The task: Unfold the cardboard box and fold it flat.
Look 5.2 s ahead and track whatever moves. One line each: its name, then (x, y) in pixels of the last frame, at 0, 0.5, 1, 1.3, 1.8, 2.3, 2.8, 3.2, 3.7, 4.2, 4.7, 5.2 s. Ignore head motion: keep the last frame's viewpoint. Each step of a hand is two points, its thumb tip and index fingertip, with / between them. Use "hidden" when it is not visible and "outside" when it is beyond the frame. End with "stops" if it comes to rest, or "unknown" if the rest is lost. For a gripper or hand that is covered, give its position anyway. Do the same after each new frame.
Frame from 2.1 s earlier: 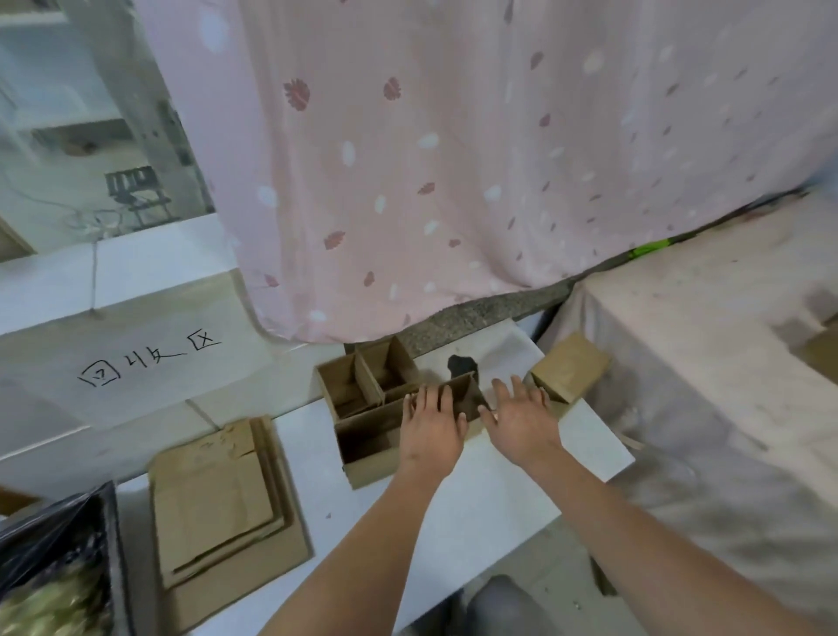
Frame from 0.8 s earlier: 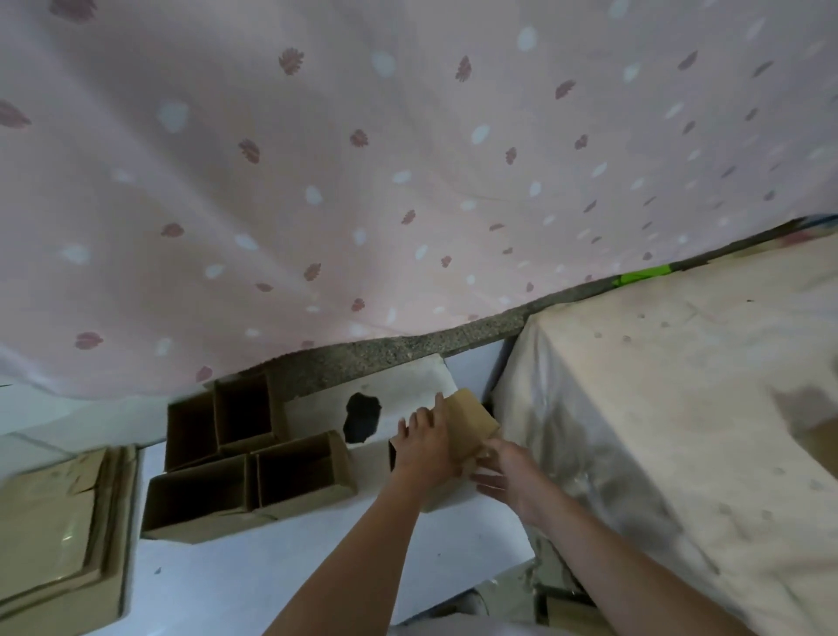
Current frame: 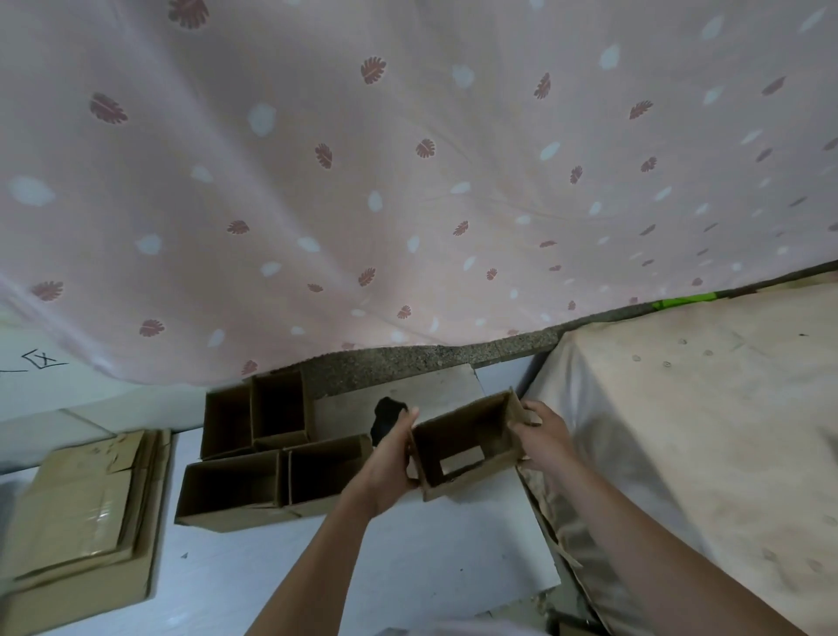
larger brown cardboard box: (469, 446) (472, 441) (465, 442) (455, 444) (458, 438) (454, 437) (462, 437) (481, 441) (486, 410) (462, 445) (461, 459) (450, 458)
left hand: (428, 415)/(411, 413) (411, 415)/(426, 429) (442, 458)/(415, 421) (382, 404)/(410, 418) (417, 436)/(411, 415) (446, 450)/(402, 422) (413, 421)/(422, 436) (457, 451)/(443, 434) (444, 431)/(426, 433) (458, 472)/(433, 448) (430, 491)/(416, 462) (464, 506)/(450, 466)
right hand: (510, 420)/(512, 406) (524, 391)/(506, 418) (494, 427)/(491, 430) (501, 455)/(494, 399) (499, 425)/(501, 407) (488, 392)/(501, 404) (512, 424)/(506, 403) (529, 423)/(531, 413) (529, 441)/(528, 424) (525, 442)/(567, 444) (482, 489)/(514, 468) (465, 509)/(470, 458)

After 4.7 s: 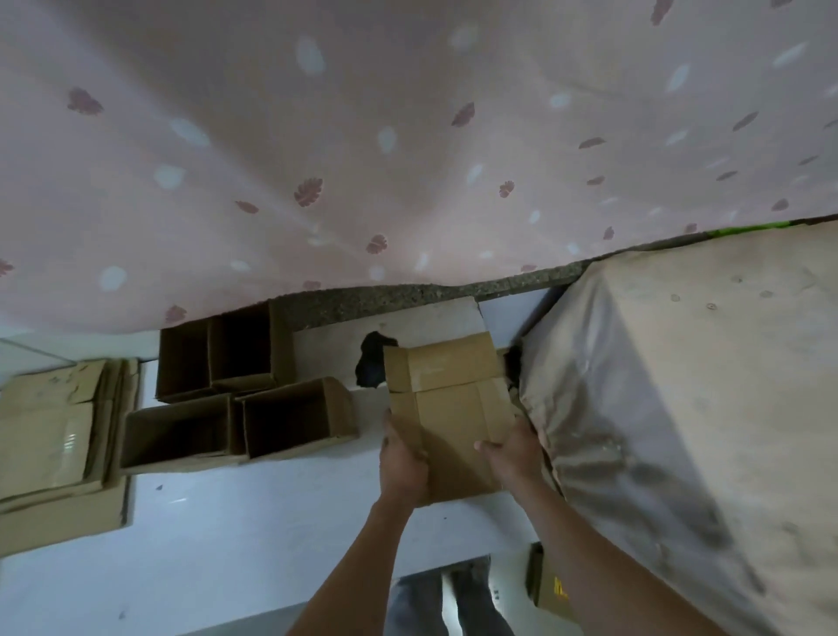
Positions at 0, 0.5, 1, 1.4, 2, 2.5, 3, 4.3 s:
larger brown cardboard box: (450, 414) (440, 411) (444, 420) (473, 445) (317, 468) (48, 507) outside outside
left hand: (415, 443)/(402, 410) (454, 455)/(441, 413) (426, 464)/(388, 437) (445, 470)/(413, 459) (288, 537)/(263, 515) outside outside outside
right hand: (474, 442)/(513, 420) (455, 459)/(464, 407) (479, 441)/(508, 421) (509, 446)/(523, 446) (373, 465)/(387, 459) (79, 501)/(106, 490) outside outside

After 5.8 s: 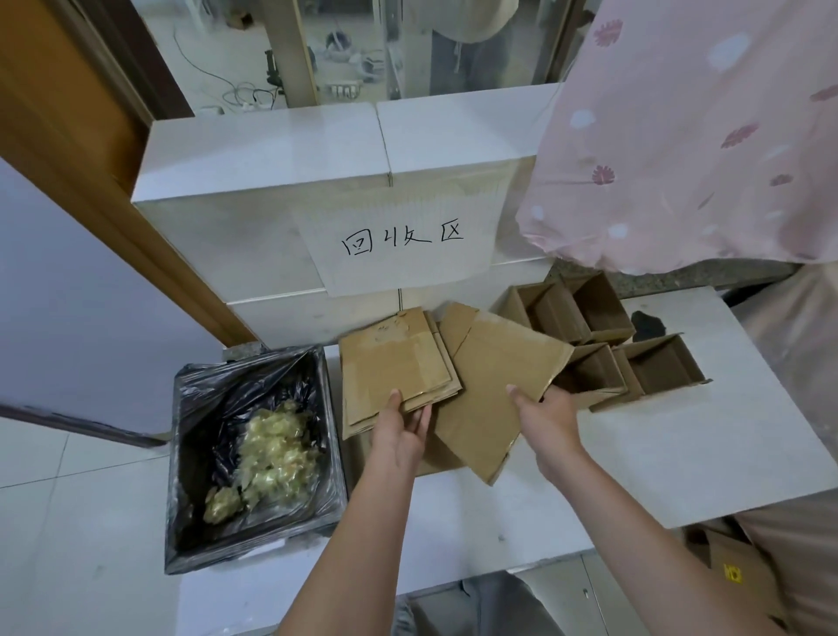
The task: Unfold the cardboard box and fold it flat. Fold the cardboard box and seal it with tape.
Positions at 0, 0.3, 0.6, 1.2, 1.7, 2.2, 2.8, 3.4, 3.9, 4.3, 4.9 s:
larger brown cardboard box: (495, 388) (469, 398) (457, 396) (449, 429) (418, 451) hidden hidden hidden hidden hidden hidden
stack of flattened cardboard: (395, 368) (393, 375) (386, 381) (402, 377) (412, 391) (406, 392) stops
small taped cardboard box: (657, 368) (657, 368) (657, 368) (657, 368) (657, 368) (657, 368) (657, 368) (643, 371) (642, 365) (640, 379) (697, 361)
left hand: (404, 389)/(409, 392) (405, 390)/(409, 397) (400, 403)/(408, 409) (415, 401)/(414, 405) (431, 427)/(434, 435) (410, 454)/(406, 426) (514, 427)/(494, 392) (663, 381)/(640, 348) (660, 366)/(638, 332) (648, 368)/(637, 336) (742, 329)/(720, 351)
right hand: (509, 386)/(508, 382) (442, 422)/(442, 419) (424, 424)/(408, 422) (437, 465)/(433, 467) (487, 453)/(480, 449) (461, 432)/(455, 438) (556, 424)/(551, 419) (713, 364)/(708, 352) (680, 357)/(689, 325) (693, 368)/(686, 370) (754, 368)/(732, 340)

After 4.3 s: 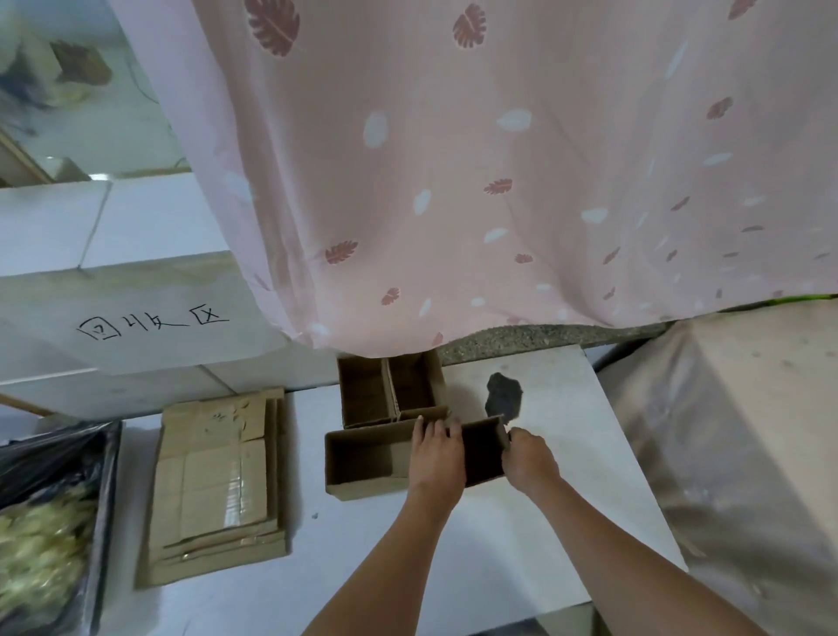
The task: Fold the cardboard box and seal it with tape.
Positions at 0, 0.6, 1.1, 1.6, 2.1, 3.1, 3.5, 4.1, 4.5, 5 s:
small taped cardboard box: (479, 451) (533, 439) (541, 463) (547, 486) (551, 490) (533, 491) (543, 486) (545, 489) (546, 492) (540, 482)
left hand: (458, 450)/(454, 412) (536, 415)/(528, 434) (586, 500)/(517, 456) (576, 518)/(539, 451) (580, 519)/(534, 452) (559, 522)/(525, 457) (556, 521)/(523, 458) (545, 527)/(531, 452) (579, 506)/(557, 446) (577, 506)/(548, 449)
right hand: (512, 448)/(509, 448) (557, 454)/(540, 422) (580, 488)/(577, 447) (564, 508)/(556, 453) (566, 504)/(560, 454) (552, 501)/(553, 450) (558, 489)/(557, 478) (618, 452)/(612, 440) (620, 444)/(600, 451) (613, 457)/(589, 469)

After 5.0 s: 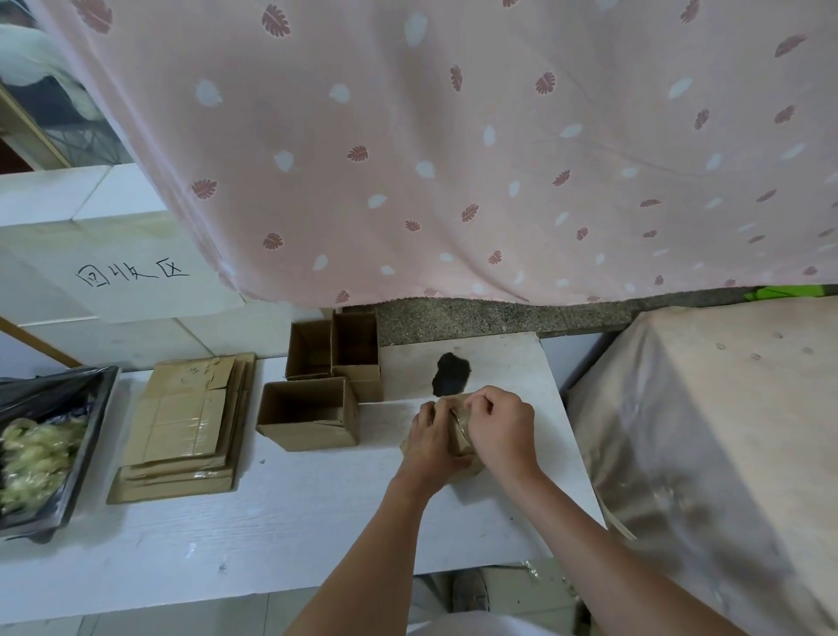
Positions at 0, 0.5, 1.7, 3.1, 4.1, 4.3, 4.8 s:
strip of clear packing tape: hidden (463, 417) (498, 413) (496, 413) (504, 417) (517, 416) (519, 417)
left hand: (477, 458)/(457, 404) (442, 464)/(436, 421) (465, 438)/(445, 397) stops
right hand: (487, 397)/(467, 408) (490, 387)/(461, 374) (512, 416)/(502, 419) (498, 421)/(501, 416) (523, 419)/(500, 402) (536, 412)/(507, 396) (511, 427)/(506, 422)

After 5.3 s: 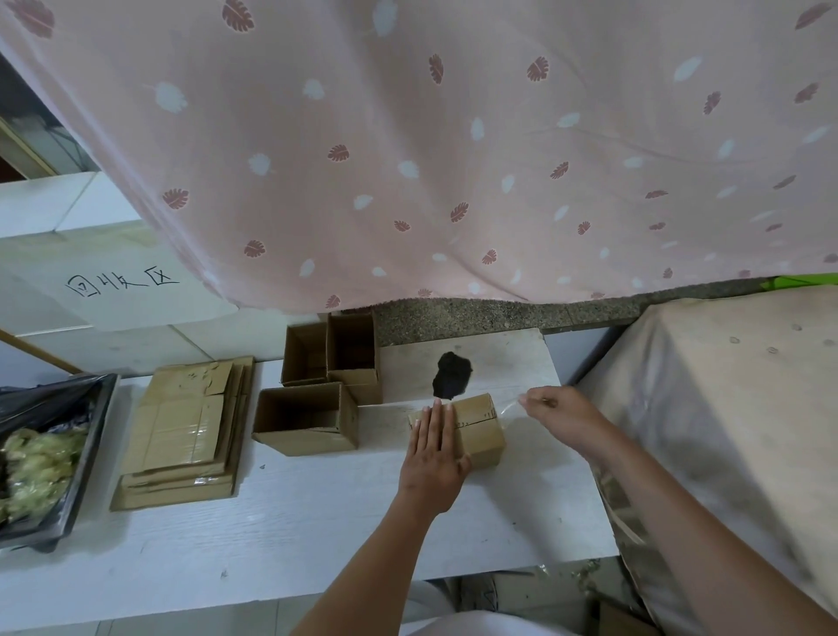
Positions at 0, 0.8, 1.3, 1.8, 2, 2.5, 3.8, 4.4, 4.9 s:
small taped cardboard box: (463, 433) (460, 434) (444, 440) (435, 440) (439, 437) (436, 435) (460, 437) (499, 416) (499, 416)
strip of clear packing tape: (516, 404) (522, 420) (533, 421) (495, 425) (497, 427) (492, 427) (486, 406) (250, 453) (70, 503)
left hand: (465, 447)/(444, 403) (460, 450)/(441, 407) (441, 462)/(424, 417) (443, 460)/(411, 412) (451, 457)/(422, 411) (481, 447)/(451, 402) (444, 449)/(430, 413) (218, 499)/(198, 473) (4, 564)/outside
right hand: (517, 400)/(528, 416) (524, 427)/(515, 422) (524, 430)/(532, 419) (495, 432)/(493, 423) (493, 434)/(503, 423) (490, 436)/(483, 425) (475, 403)/(473, 399) (242, 458)/(245, 463) (73, 495)/(78, 505)

